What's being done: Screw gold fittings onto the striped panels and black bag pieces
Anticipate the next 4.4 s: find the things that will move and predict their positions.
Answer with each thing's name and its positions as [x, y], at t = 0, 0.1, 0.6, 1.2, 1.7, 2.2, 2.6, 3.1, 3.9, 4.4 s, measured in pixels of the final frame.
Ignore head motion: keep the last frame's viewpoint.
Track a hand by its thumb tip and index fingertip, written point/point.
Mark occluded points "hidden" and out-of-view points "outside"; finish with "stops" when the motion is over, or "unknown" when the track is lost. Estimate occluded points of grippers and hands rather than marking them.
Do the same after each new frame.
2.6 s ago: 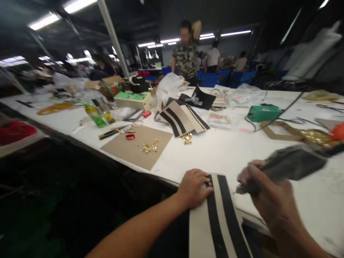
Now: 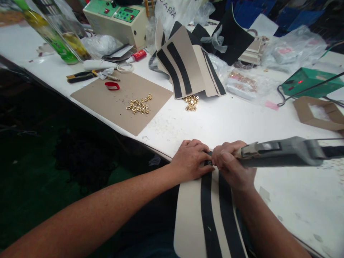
striped beige and black bag panel with handle: [209, 215] [204, 214] [204, 214] [206, 209] [208, 213] [243, 151] [218, 171] [191, 175] [175, 186] [166, 193]
gray electric screwdriver: hidden [281, 153] [268, 153] [300, 227] outside stops
gold handle fitting: hidden hidden hidden hidden hidden hidden hidden hidden [185, 105] [181, 115]
left hand: [215, 167]/[211, 161] [215, 169]/[212, 162] [214, 167]/[212, 161] [205, 168]/[210, 156] [205, 171]/[209, 157] [200, 148]/[207, 155] [210, 159]/[215, 154] [188, 150]/[192, 147] unknown

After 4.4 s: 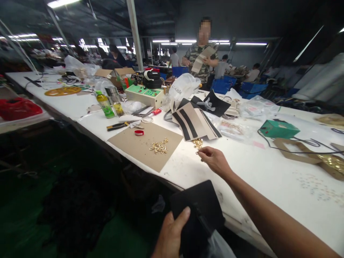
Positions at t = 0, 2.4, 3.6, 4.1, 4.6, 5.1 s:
striped beige and black bag panel with handle: [199, 219] outside outside outside [241, 253] [242, 238]
gold handle fitting: [198, 153] outside hidden hidden hidden hidden
left hand: [190, 207]/[194, 206] outside [243, 232]/[237, 221] [239, 204]/[239, 196] stops
right hand: [199, 153]/[198, 154] outside [259, 240]/[253, 243] [245, 207]/[243, 206] [243, 207]/[241, 203] [307, 202]/[303, 204]

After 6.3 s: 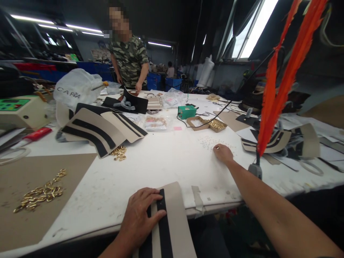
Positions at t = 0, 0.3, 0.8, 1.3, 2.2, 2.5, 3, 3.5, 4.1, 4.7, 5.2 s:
striped beige and black bag panel with handle: [168, 226] [169, 243] outside outside outside outside outside outside outside outside outside
gray electric screwdriver: [255, 173] [255, 173] [255, 173] [255, 173] [255, 173] [255, 173] [255, 173] [255, 173] [255, 173] [246, 183] [189, 172]
left hand: [160, 210]/[162, 199] [163, 212]/[163, 200] [164, 214]/[163, 201] [165, 213]/[163, 201] [167, 217]/[164, 203] stops
right hand: [212, 147]/[215, 148] [212, 160]/[212, 162] [212, 161]/[211, 163] [211, 163]/[212, 165] [167, 203]/[169, 207] [165, 205]/[166, 208] [165, 205]/[168, 210] [165, 204]/[167, 206] [255, 208]/[274, 196] [219, 186]/[223, 180] [155, 183]/[163, 178]

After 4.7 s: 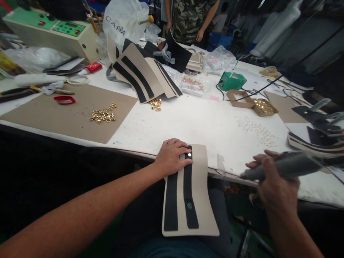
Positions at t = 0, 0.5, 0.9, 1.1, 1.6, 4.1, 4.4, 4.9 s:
striped beige and black bag panel with handle: [188, 193] [188, 197] [188, 197] [188, 197] [188, 197] [185, 193] [194, 180] [217, 182]
gray electric screwdriver: [285, 167] [229, 133] [227, 135] [228, 135] [218, 135] hidden [288, 183] [288, 183]
gold handle fitting: hidden hidden hidden hidden hidden hidden [201, 168] [223, 173]
small flat-head metal screw: [190, 155] [189, 156] [187, 152] [187, 152] [187, 151] [189, 163] hidden hidden
left hand: [192, 162]/[191, 153] [192, 163]/[191, 154] [192, 163]/[191, 154] [192, 163]/[191, 153] [192, 162]/[191, 153] [194, 173]/[183, 159] [208, 177]/[197, 163] [218, 166]/[215, 157]
right hand: [260, 156]/[262, 155] [201, 128]/[206, 129] [198, 130]/[203, 131] [199, 131]/[201, 133] [188, 137]/[192, 145] unknown

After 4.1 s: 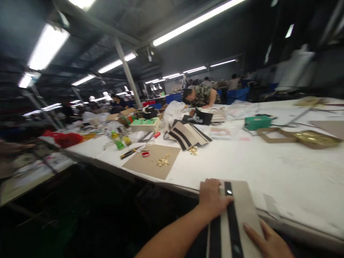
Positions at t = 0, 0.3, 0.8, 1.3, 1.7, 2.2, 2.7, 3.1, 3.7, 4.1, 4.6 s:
striped beige and black bag panel with handle: [232, 224] [230, 196] [251, 201] [241, 198] [240, 199] [242, 208] [247, 205] [250, 195] [247, 197] [242, 197] [239, 197]
gold handle fitting: hidden [234, 188] [256, 194] [246, 193] [246, 193] [243, 197] [249, 194] [247, 173] [236, 169] [231, 168] [229, 171]
left hand: [236, 202]/[223, 188] [237, 191]/[232, 187] [243, 182]/[246, 181] [235, 183]/[239, 183] [236, 186]/[238, 188] [239, 188]/[243, 195] [246, 186]/[247, 188] [242, 182]/[239, 181] [242, 186]/[245, 188] [240, 184]/[240, 185] [243, 192]/[243, 195]

